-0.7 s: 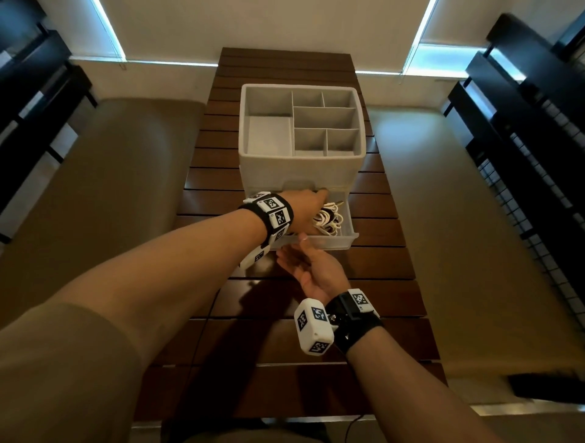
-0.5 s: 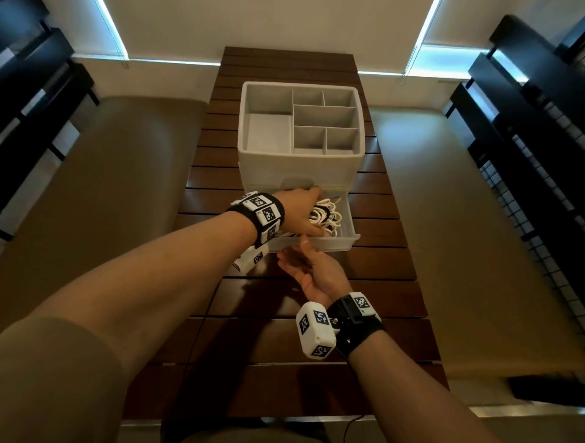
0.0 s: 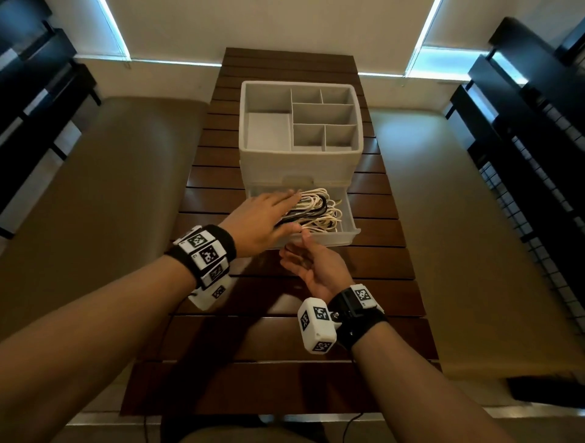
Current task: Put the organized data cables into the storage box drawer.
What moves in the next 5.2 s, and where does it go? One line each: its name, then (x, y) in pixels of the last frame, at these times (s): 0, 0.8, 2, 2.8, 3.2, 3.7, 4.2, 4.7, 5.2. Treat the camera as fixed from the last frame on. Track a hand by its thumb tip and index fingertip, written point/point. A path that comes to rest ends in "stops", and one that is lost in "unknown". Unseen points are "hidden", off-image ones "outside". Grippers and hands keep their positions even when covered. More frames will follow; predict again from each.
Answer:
bundle of white and black data cables: (311, 211) (285, 209) (282, 213) (276, 214) (272, 207) (284, 205) (279, 203) (288, 208) (302, 210)
translucent plastic drawer: (309, 227) (293, 222) (293, 222) (293, 222) (293, 222) (293, 220) (291, 213) (295, 219) (304, 220)
white storage box with top compartments: (300, 136) (300, 136) (303, 135) (304, 135) (304, 135) (307, 137) (310, 146) (314, 150) (313, 151)
left hand: (302, 224)/(300, 192) (272, 163)/(225, 118) (251, 125)/(245, 130) (248, 125)/(242, 130) (250, 126)/(244, 132) (253, 126)/(247, 133) (257, 127)/(252, 137) (259, 131)/(256, 138) (275, 203)/(258, 161)
right hand: (305, 234)/(293, 240) (297, 219)/(292, 205) (299, 208)/(286, 193) (298, 221)/(279, 198) (284, 210)/(277, 189) (301, 237)/(288, 203) (303, 228)/(293, 206) (315, 229)/(308, 225) (329, 234)/(356, 200)

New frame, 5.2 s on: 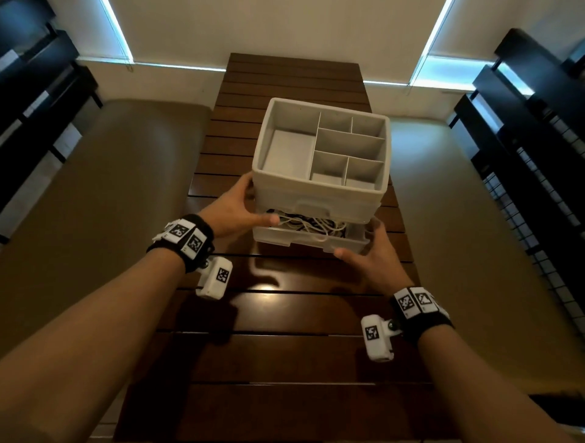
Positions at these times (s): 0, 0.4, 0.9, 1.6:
translucent plastic drawer: (311, 236) (305, 238) (304, 231) (301, 197)
white storage box with top compartments: (321, 164) (316, 169) (313, 164) (307, 136)
left hand: (281, 219)/(264, 173) (272, 231)/(259, 200) (274, 199)/(260, 181) (269, 178)/(256, 150)
right hand: (337, 250)/(364, 215) (340, 226)/(357, 203) (351, 218)/(355, 198) (342, 189)/(345, 168)

